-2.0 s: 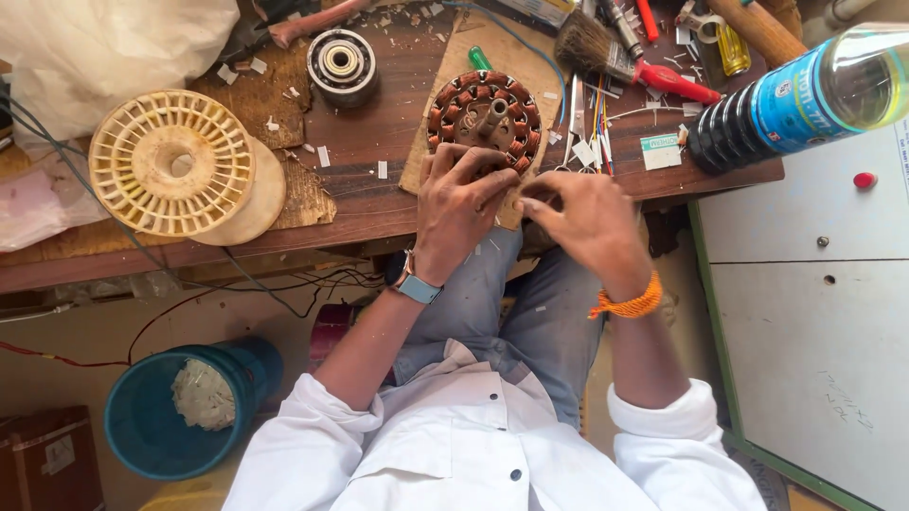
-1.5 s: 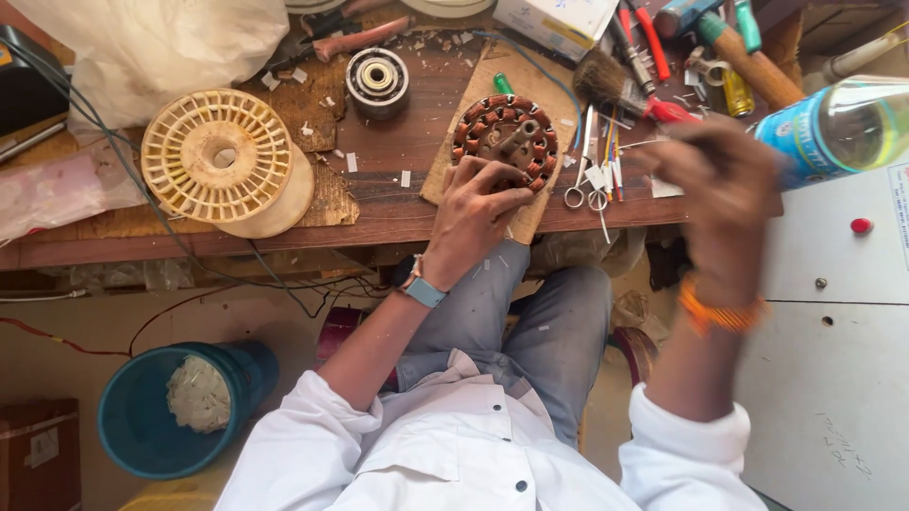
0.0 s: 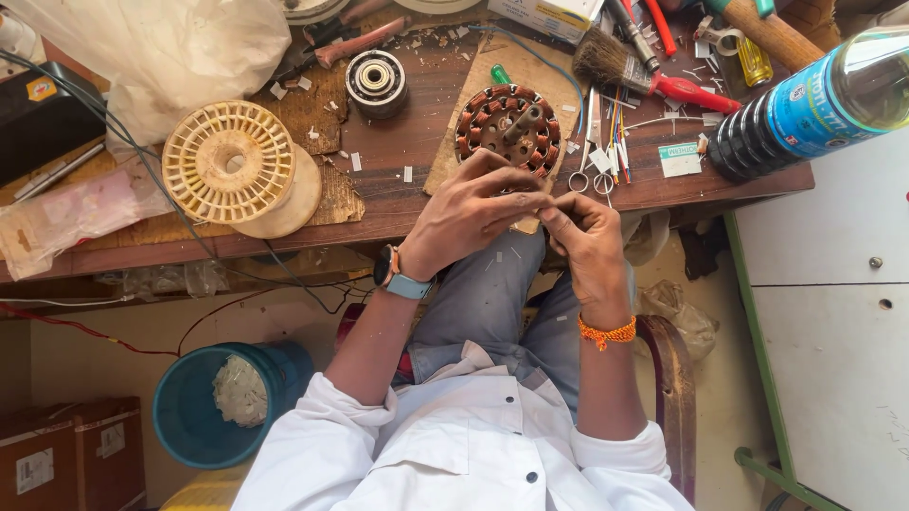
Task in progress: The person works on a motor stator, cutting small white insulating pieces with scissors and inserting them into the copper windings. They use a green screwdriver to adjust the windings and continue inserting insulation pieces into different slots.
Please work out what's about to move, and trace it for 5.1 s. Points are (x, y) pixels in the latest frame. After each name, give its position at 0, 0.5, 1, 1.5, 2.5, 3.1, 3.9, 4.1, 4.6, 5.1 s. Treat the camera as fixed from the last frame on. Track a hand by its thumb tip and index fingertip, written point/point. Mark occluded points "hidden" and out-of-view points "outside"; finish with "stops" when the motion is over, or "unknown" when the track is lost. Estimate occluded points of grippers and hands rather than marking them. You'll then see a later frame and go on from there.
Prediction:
left hand: (526, 214)/(546, 193) (534, 225)/(550, 202) (475, 167)/(478, 154) (537, 192)/(534, 145) (553, 192)/(542, 132) (554, 193)/(542, 141) (547, 192)/(537, 142) (547, 193)/(537, 142) (550, 192)/(540, 143) (542, 189)/(537, 154)
right hand: (546, 209)/(542, 216) (559, 218)/(550, 223) (573, 204)/(575, 207) (608, 221)/(607, 227) (576, 191)/(571, 198) (564, 185)/(558, 189) (565, 188)/(562, 191) (563, 188)/(562, 191) (563, 186)/(562, 186) (554, 186)/(556, 187)

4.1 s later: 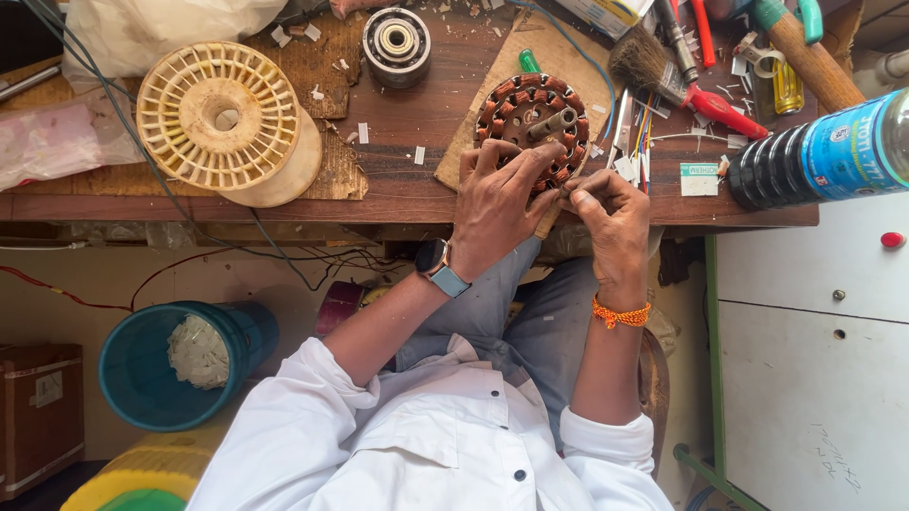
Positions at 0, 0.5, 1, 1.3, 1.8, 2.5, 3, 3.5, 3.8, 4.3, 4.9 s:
left hand: (559, 196)/(560, 142) (563, 195)/(562, 142) (555, 191)/(557, 154) (557, 189)/(552, 171) (561, 189)/(547, 187) (553, 187)/(552, 183) stops
right hand: (575, 192)/(573, 195) (575, 190)/(573, 189) (566, 188)/(567, 190) (568, 192)/(567, 192) (566, 230)/(584, 196) (572, 208)/(585, 170) (579, 221)/(596, 206) (559, 239)/(560, 221) (565, 244)/(559, 229) (610, 206)/(610, 196) (584, 198)/(585, 203)

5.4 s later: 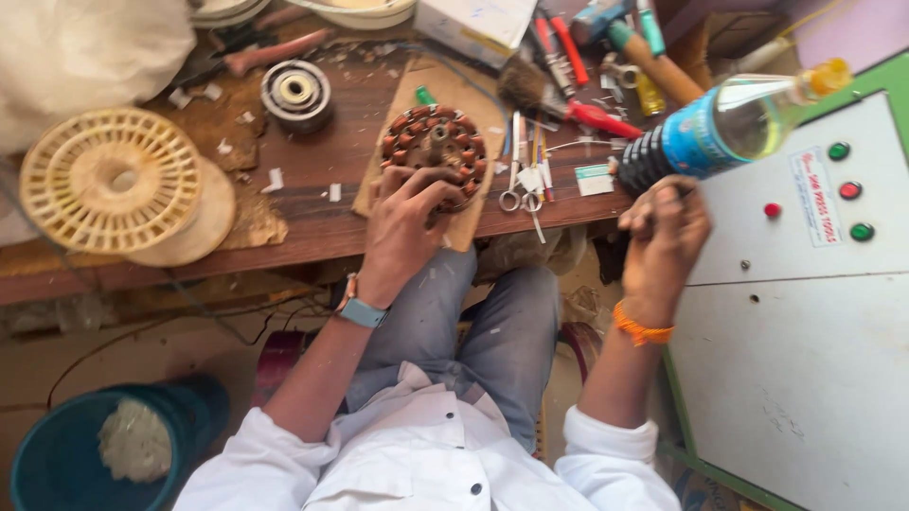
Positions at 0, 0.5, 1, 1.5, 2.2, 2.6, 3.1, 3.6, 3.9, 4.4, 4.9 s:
long white insulation strip: (577, 143) (577, 143) (638, 75) (551, 295) (560, 321) (560, 316) (563, 335) (490, 334) (493, 340) (492, 311) (478, 294)
left hand: (452, 215)/(459, 199) (429, 255)/(441, 245) (448, 332)/(455, 321) (502, 279)/(515, 257) (489, 321)/(500, 301) (481, 312)/(497, 294) (477, 316)/(482, 329) (492, 316)/(502, 315) (496, 307)/(506, 305) (492, 298)/(507, 284) (475, 275)/(485, 271)
right hand: (663, 189)/(661, 195) (577, 180)/(586, 162) (702, 70)/(710, 54) (572, 297)/(565, 289) (550, 319)/(548, 313) (551, 320)/(552, 311) (612, 330)/(598, 325) (490, 344)/(489, 348) (503, 311)/(489, 312) (495, 312)/(481, 311) (484, 304)/(481, 294)

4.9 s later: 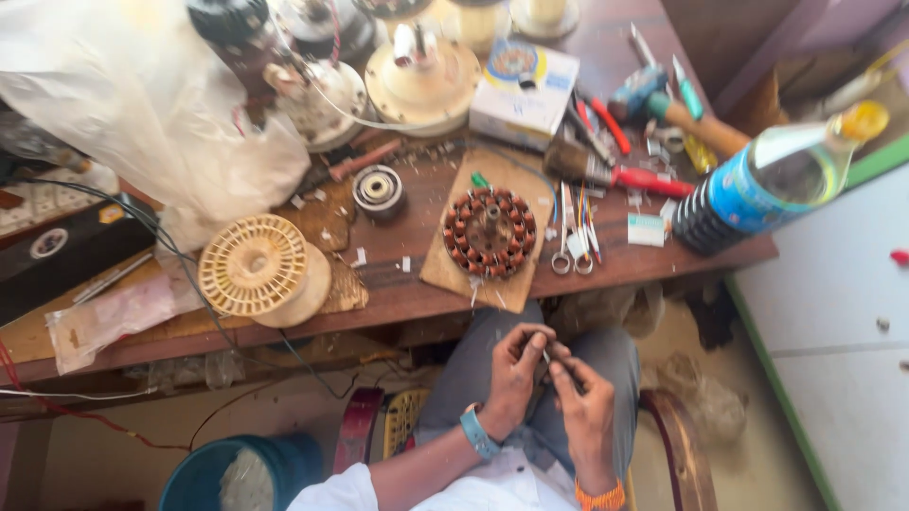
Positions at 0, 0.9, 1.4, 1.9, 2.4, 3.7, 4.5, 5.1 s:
steel scissors: (568, 233) (568, 233) (568, 233) (594, 258) (655, 205) (585, 454) (568, 449) (632, 333)
long white insulation strip: (547, 356) (552, 396) (579, 381) (581, 348) (575, 340) (595, 394) (550, 417) (560, 375)
left hand: (542, 337)/(553, 333) (538, 396)/(541, 396) (551, 386)/(554, 379) (550, 371)/(555, 373) (559, 370)/(564, 377) (563, 409)/(573, 371) (546, 417)/(553, 419) (549, 357)/(563, 364)
right hand: (554, 366)/(551, 357) (562, 399)/(565, 393) (577, 268)/(596, 266) (602, 311)/(634, 253) (639, 242)/(657, 199) outside/(578, 510) outside/(566, 505) (572, 355)/(581, 330)

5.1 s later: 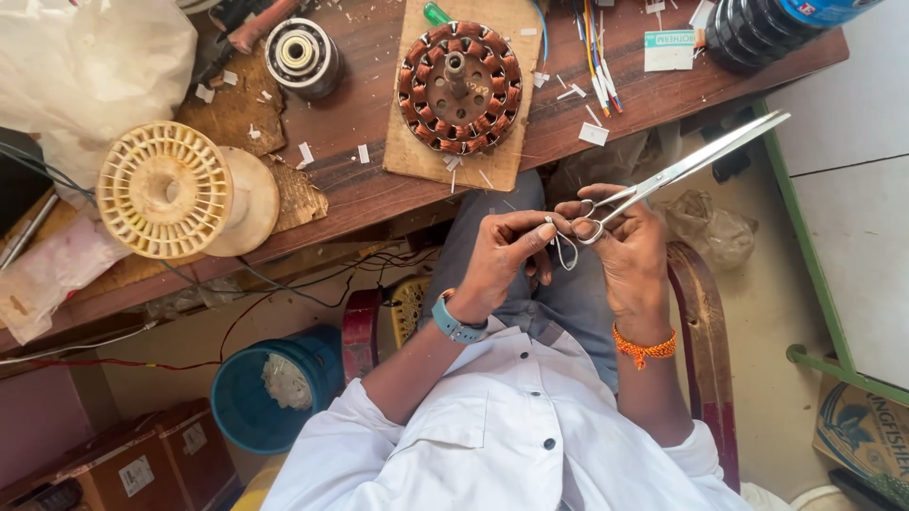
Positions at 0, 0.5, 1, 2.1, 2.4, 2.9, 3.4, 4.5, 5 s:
steel scissors: (646, 187) (623, 186) (627, 194) (621, 186) (611, 183) (632, 187) (624, 194) (631, 212) (643, 240)
left hand: (549, 229)/(565, 233) (542, 209)/(562, 213) (549, 219)/(569, 220) (555, 223)/(558, 193) (558, 227)/(566, 190) (560, 224)/(568, 203) (565, 220)/(569, 194) (556, 218)/(563, 205) (566, 243)/(584, 212)
right hand: (575, 222)/(584, 191) (552, 219)/(566, 195) (557, 229)/(577, 209) (558, 234)/(571, 203) (562, 244)/(577, 190) (565, 232)/(586, 198) (562, 234)/(575, 203) (559, 242)/(585, 210) (576, 244)/(599, 231)

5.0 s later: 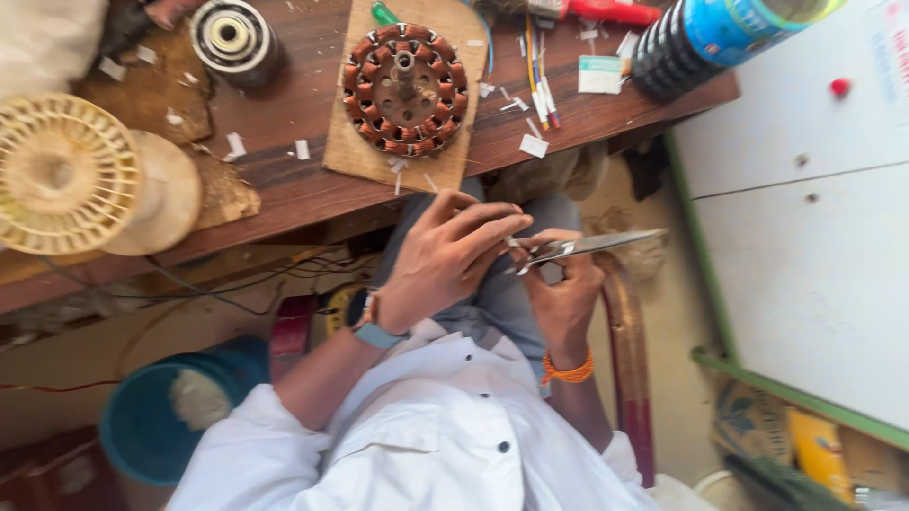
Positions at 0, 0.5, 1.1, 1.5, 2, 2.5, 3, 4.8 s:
steel scissors: (575, 248) (600, 195) (507, 156) (544, 95) (519, 61) (498, 64) stops
long white insulation strip: (513, 246) (522, 230) (528, 107) (478, 64) (422, 237) (493, 318) (449, 288) (572, 436)
left hand: (507, 250)/(523, 219) (499, 230)/(496, 217) (497, 104)/(490, 97) (474, 43)/(476, 44) (410, 238)/(427, 255) (480, 301)/(489, 329) (444, 283)/(447, 301) (577, 439)/(594, 431)
right hand: (515, 251)/(536, 239) (539, 231)/(552, 204) (491, 237)/(476, 191) (523, 156)/(514, 141) (550, 95)/(540, 65) (524, 234)/(512, 232) (483, 169)/(490, 159) unknown

